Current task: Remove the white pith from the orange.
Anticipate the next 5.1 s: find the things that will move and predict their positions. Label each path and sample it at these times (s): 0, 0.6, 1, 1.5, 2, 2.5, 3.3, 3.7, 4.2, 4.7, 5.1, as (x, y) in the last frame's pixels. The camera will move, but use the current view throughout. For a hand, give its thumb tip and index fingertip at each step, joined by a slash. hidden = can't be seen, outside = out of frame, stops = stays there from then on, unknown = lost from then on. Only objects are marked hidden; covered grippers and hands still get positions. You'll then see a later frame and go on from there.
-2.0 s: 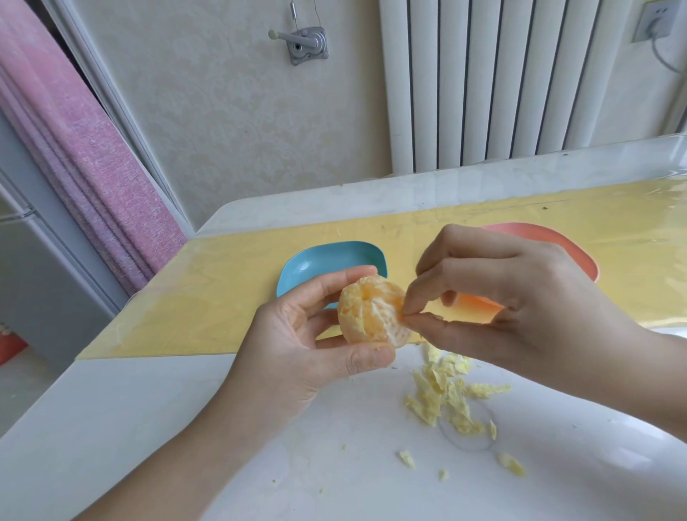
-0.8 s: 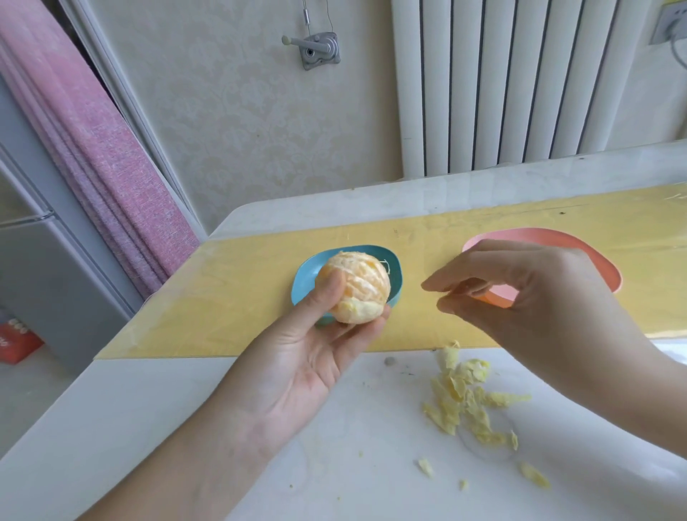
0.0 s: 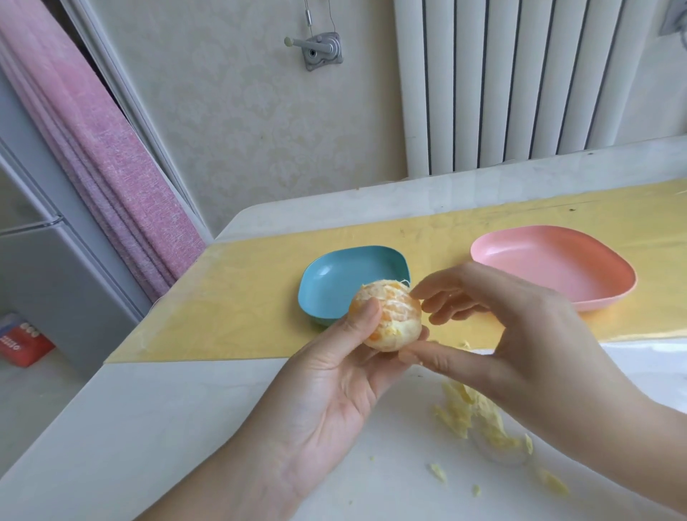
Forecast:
peeled orange: (386, 315) (390, 300) (393, 309) (397, 314) (401, 311) (398, 314) (402, 318) (388, 301) (376, 291) (385, 295) (389, 299)
left hand: (388, 299)/(413, 300) (377, 294)/(410, 272) (388, 314)/(417, 297) (411, 314)/(423, 296) (394, 302)/(418, 288) (398, 317)/(418, 297) (409, 329)/(423, 307) (381, 300)/(407, 291) (382, 307)/(391, 279) (398, 336)/(389, 277) (420, 363)/(383, 273)
right hand: (409, 359)/(408, 307) (432, 314)/(425, 296) (430, 326)/(424, 315) (434, 327)/(429, 324) (439, 315)/(431, 285) (434, 324)/(441, 324) (445, 309)/(443, 302) (433, 323)/(430, 318) (453, 304)/(446, 306) (438, 296)/(429, 279) (429, 314)/(426, 301)

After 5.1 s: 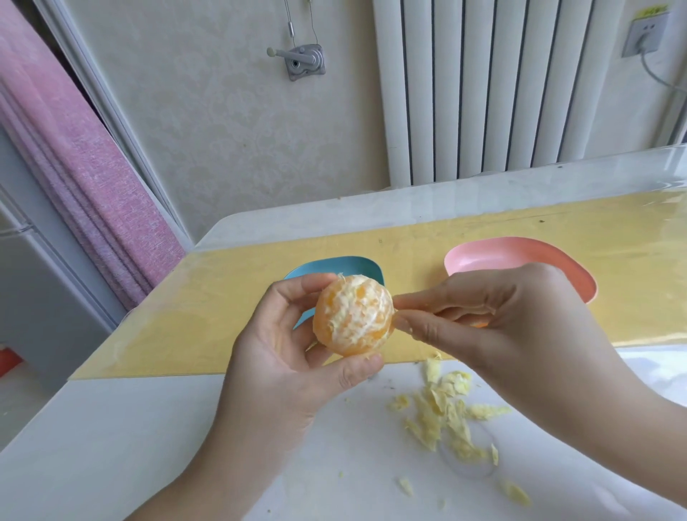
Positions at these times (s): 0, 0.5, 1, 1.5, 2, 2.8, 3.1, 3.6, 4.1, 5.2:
peeled orange: (353, 315) (358, 319) (348, 308) (365, 321) (367, 320) (341, 300) (357, 305) (357, 306) (352, 305) (358, 311)
left hand: (383, 379)/(348, 288) (394, 390)/(353, 295) (379, 374)/(340, 277) (390, 400)/(358, 296) (402, 425)/(365, 289) (325, 297)/(365, 288) (347, 343)/(373, 291) (351, 339)/(375, 288) (338, 329)/(367, 297) (354, 348)/(370, 293)
right hand: (393, 329)/(389, 316) (409, 332)/(400, 338) (400, 326)/(389, 304) (412, 329)/(416, 334) (419, 313)/(425, 325) (427, 267)/(430, 302) (410, 309)/(433, 302) (391, 320)/(435, 312) (407, 304)/(397, 307) (397, 314)/(384, 283)

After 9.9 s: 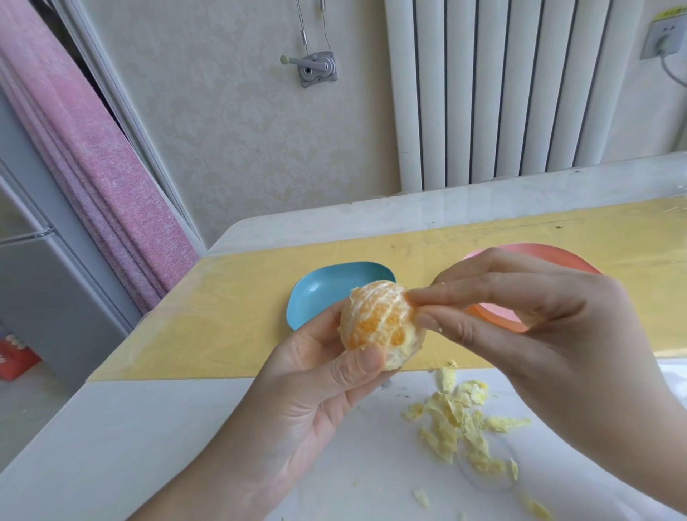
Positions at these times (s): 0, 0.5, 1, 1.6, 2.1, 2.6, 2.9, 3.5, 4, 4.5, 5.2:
peeled orange: (382, 324) (381, 325) (376, 316) (368, 319) (382, 332) (366, 328) (371, 336) (369, 332) (384, 347) (388, 349) (374, 333)
left hand: (388, 354)/(402, 297) (385, 352)/(404, 309) (381, 345)/(397, 293) (364, 319)/(393, 300) (380, 331)/(402, 319) (353, 293)/(388, 301) (347, 310)/(387, 316) (358, 301)/(393, 319) (373, 333)/(408, 336) (385, 344)/(393, 324) (382, 336)/(381, 300)
right hand: (418, 319)/(410, 303) (417, 338)/(413, 317) (407, 353)/(423, 321) (410, 341)/(444, 348) (418, 338)/(398, 305) (410, 330)/(416, 363) (400, 370)/(438, 359) (415, 329)/(405, 319) (418, 339)/(417, 337) (432, 340)/(429, 349) (417, 339)/(408, 324)

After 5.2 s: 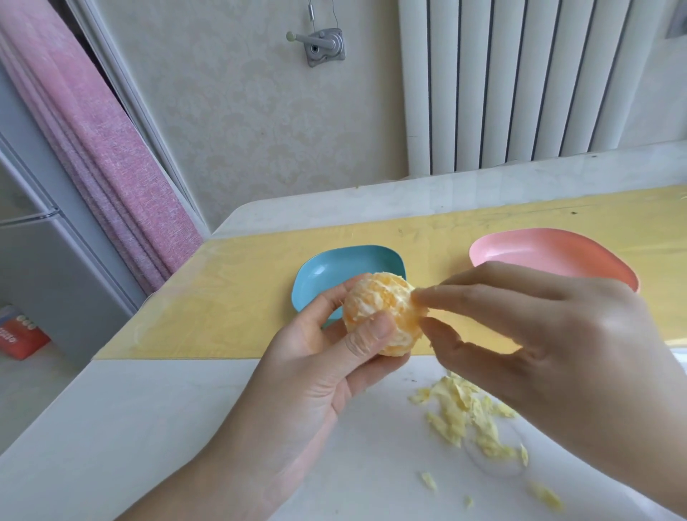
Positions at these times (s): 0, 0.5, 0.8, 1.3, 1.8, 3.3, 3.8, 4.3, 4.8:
peeled orange: (383, 314) (394, 334) (393, 333) (382, 315) (391, 326) (381, 310) (388, 321) stops
left hand: (393, 316)/(391, 282) (401, 325)/(415, 311) (404, 334)/(414, 305) (380, 311)/(406, 289) (388, 327)/(414, 309) (396, 314)/(394, 280) (405, 335)/(402, 293) (407, 336)/(405, 297) (402, 335)/(401, 281)
right hand: (428, 321)/(420, 305) (452, 319)/(464, 346) (442, 314)/(455, 336) (432, 325)/(409, 290) (426, 322)/(421, 319) (424, 318)/(410, 302) (443, 318)/(443, 329) (458, 314)/(460, 330) (451, 330)/(445, 334)

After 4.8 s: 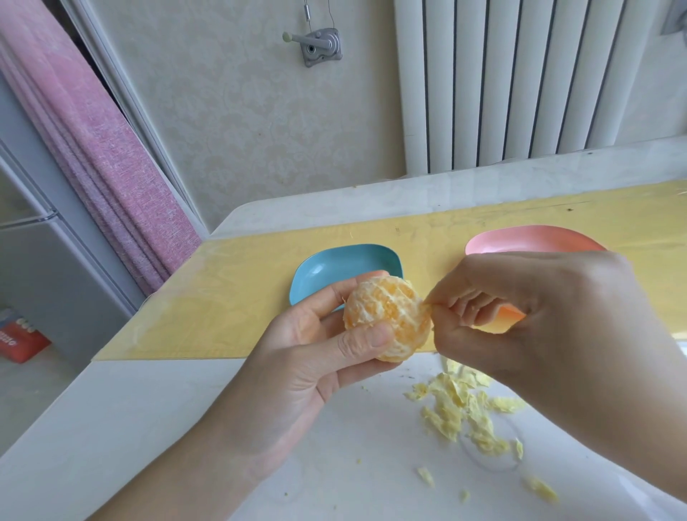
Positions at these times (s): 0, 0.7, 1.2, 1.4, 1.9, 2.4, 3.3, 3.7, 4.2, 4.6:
peeled orange: (386, 318) (386, 310) (395, 321) (397, 320) (394, 319) (367, 298) (362, 296) (370, 300) (373, 295) (367, 294)
left hand: (396, 331)/(396, 279) (389, 314)/(407, 279) (400, 327)/(417, 293) (401, 329)/(418, 293) (385, 343)/(401, 298) (360, 315)/(379, 260) (356, 308)/(384, 268) (372, 328)/(379, 255) (392, 353)/(375, 252) (418, 369)/(370, 235)
right hand: (445, 326)/(439, 330) (433, 310)/(409, 285) (436, 281)/(430, 292) (442, 275)/(433, 288) (443, 270)/(433, 280) (453, 373)/(447, 335) (453, 326)/(429, 329) (432, 305)/(441, 296) (419, 309)/(483, 317) (413, 328)/(492, 323)

